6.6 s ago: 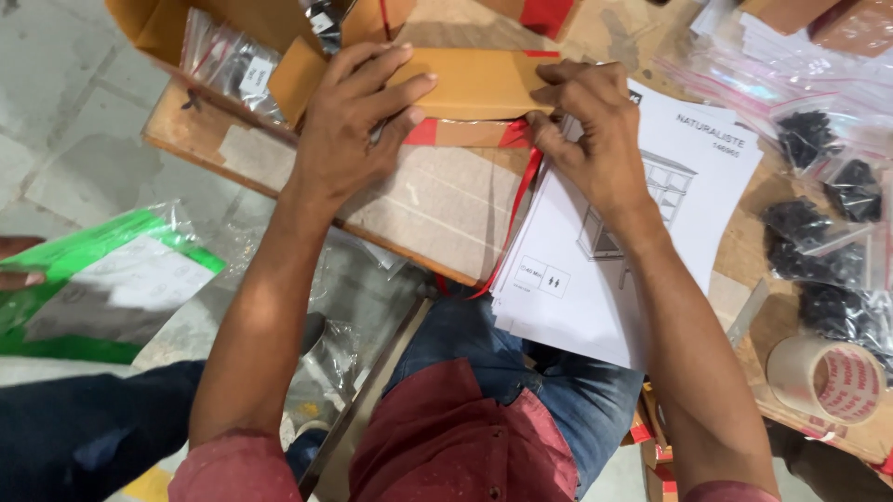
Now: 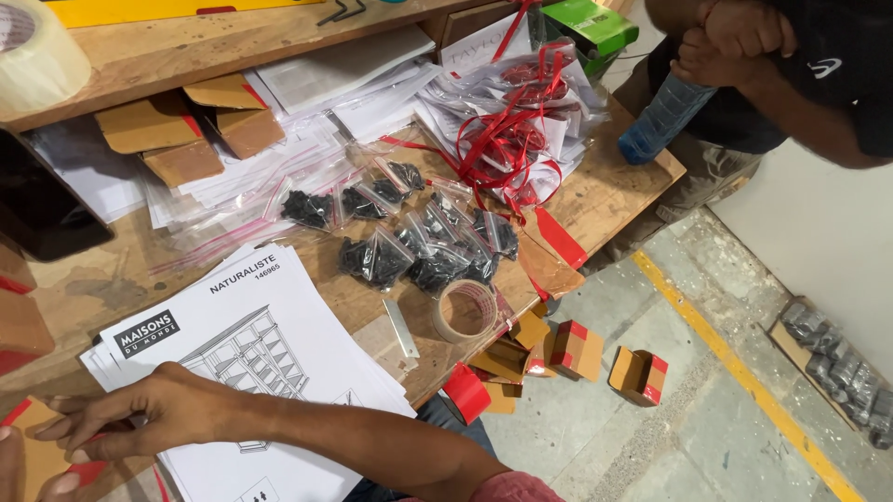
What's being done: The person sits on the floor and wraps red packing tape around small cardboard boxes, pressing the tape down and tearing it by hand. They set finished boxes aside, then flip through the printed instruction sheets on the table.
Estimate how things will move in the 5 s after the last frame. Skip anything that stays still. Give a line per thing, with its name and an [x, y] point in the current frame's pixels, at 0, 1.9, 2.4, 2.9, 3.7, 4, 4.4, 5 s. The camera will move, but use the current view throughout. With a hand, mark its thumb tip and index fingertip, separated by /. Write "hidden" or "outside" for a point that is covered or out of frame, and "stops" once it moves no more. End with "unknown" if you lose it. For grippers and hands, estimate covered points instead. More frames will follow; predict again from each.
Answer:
small cardboard box with red tape: [45, 453] [51, 459] [75, 452] [32, 467] outside outside outside outside
right hand: [102, 453]/[86, 455] [99, 444]/[96, 451] [121, 435]/[115, 437] [127, 428]/[103, 429] [36, 460]/outside [38, 461]/outside [77, 477]/outside [48, 439]/outside

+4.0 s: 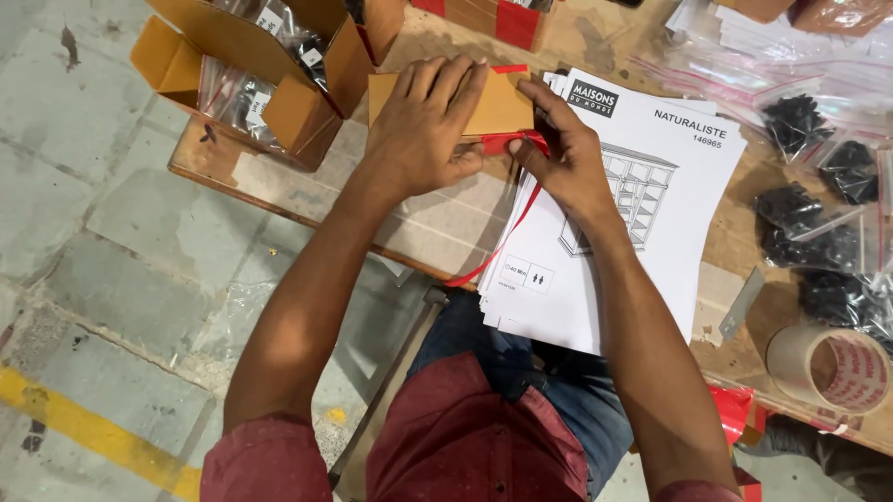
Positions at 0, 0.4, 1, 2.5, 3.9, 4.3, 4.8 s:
small cardboard box with red tape: [452, 109] [445, 121] [424, 186] [392, 273] stops
left hand: [478, 150]/[477, 64] [474, 168]/[485, 69] [464, 221]/[466, 123] [438, 324]/[416, 290] [445, 349]/[449, 340] [443, 350]/[447, 339] [443, 357]/[449, 344]
right hand: [512, 149]/[522, 83] [530, 179]/[535, 79] [642, 142]/[655, 69] [675, 373]/[726, 338] [661, 385]/[725, 340] [669, 398]/[736, 345] [734, 337]/[747, 262]

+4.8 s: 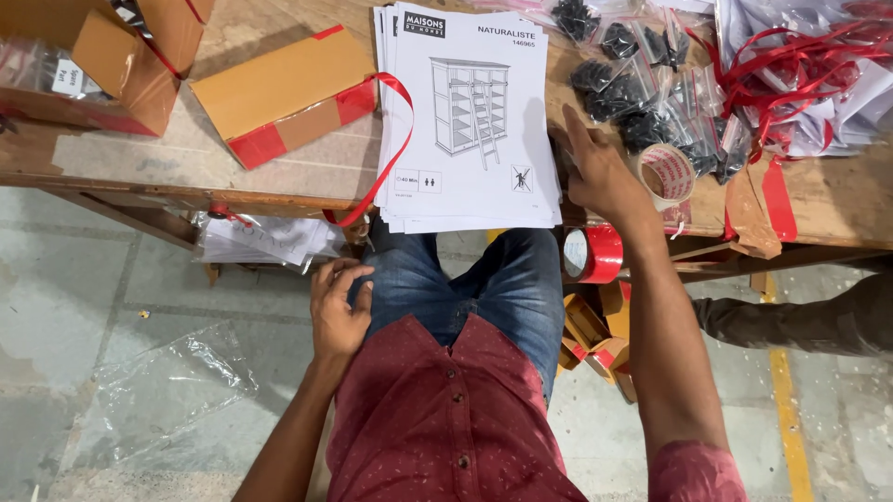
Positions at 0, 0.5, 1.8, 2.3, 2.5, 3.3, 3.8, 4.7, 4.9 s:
red ribbon: [393, 160] [393, 160] [372, 178] [411, 219] [426, 222] [386, 239] [409, 231] [379, 242] [375, 249]
metal cutter blade: hidden hidden [606, 257] [444, 260] [443, 258] [443, 250] [442, 245] [416, 263] [375, 307]
left hand: [368, 285]/[369, 269] [373, 290]/[375, 273] [359, 247]/[351, 237] [408, 251]/[403, 239] [412, 246]/[412, 237] [368, 223]/[379, 211] [424, 270]/[413, 225] [368, 237]/[366, 227] [358, 237]/[364, 227]
right hand: [582, 171]/[568, 104] [576, 176]/[562, 125] [623, 285]/[618, 270] [472, 278]/[465, 262] [433, 250]/[428, 238] [449, 267]/[439, 260] [467, 254]/[452, 247] [449, 262]/[438, 260] [407, 295]/[400, 290]

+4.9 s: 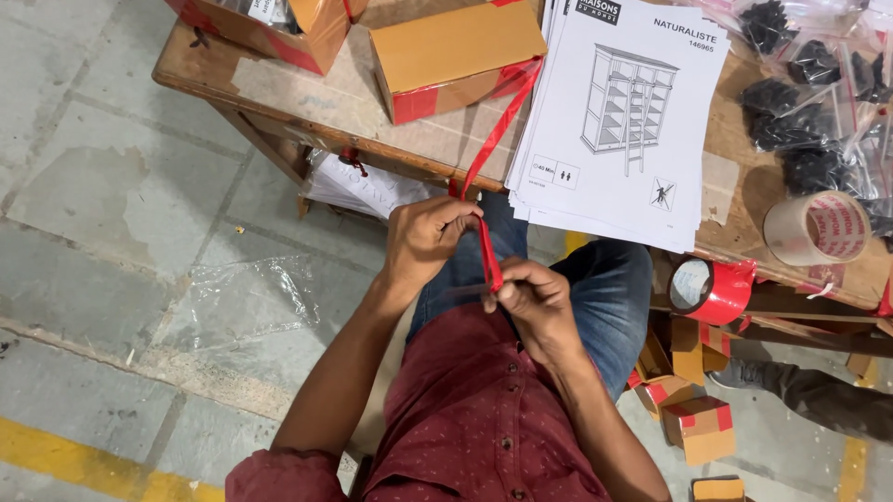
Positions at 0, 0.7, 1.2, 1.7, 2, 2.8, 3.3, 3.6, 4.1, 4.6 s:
red ribbon: [483, 230] [486, 232] [484, 226] [510, 216] [519, 231] [510, 222] [498, 228] [498, 234] [490, 228] [473, 235]
metal cutter blade: [474, 290] hidden hidden hidden [516, 277] [518, 271] [492, 265] [512, 266] [520, 273] [556, 266]
left hand: [468, 214]/[478, 205] [481, 234]/[479, 230] [479, 228]/[473, 222] [510, 289]/[492, 195] [528, 300]/[547, 218] [532, 262]/[548, 250] [521, 241]/[527, 235] [527, 237]/[535, 227] [487, 229]/[490, 231] [510, 261]/[506, 256]
right hand: [508, 287]/[501, 279] [556, 240]/[555, 239] [556, 232]/[551, 225] [555, 262]/[551, 253] [556, 282]/[553, 273] [557, 281]/[550, 270] [513, 294]/[514, 274] [517, 289]/[522, 276] [536, 281]/[547, 283] [566, 273]/[573, 280]

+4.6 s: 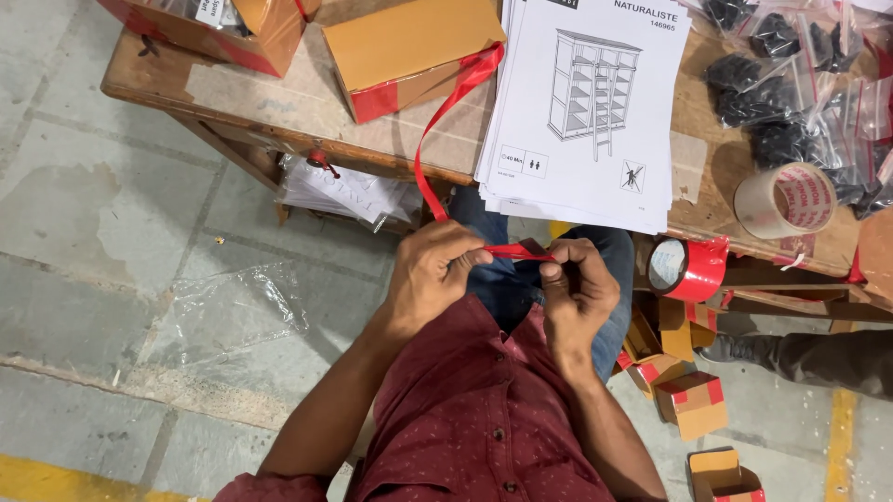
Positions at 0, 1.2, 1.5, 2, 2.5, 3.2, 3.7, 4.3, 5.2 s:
red ribbon: [449, 226] [437, 216] [443, 213] [473, 231] [469, 233] [429, 226] [438, 226] [443, 225] [449, 222]
metal cutter blade: [536, 251] [601, 263] [558, 274] [550, 253] [550, 259] [555, 261] [538, 258] [535, 265] [543, 257]
left hand: [489, 250]/[484, 246] [487, 249]/[477, 245] [494, 247]/[488, 241] [516, 276]/[516, 264] [494, 275]/[497, 274] [474, 266]/[466, 255] [483, 269]/[473, 259] [489, 270]/[479, 259] [491, 276]/[484, 265]
right hand: [547, 258]/[553, 264] [623, 275]/[630, 279] [573, 282]/[578, 283] [558, 264]/[567, 265] [570, 269]/[579, 272] [578, 267]/[582, 270] [561, 259]/[565, 262] [560, 267]/[564, 269] [559, 260]/[564, 259]

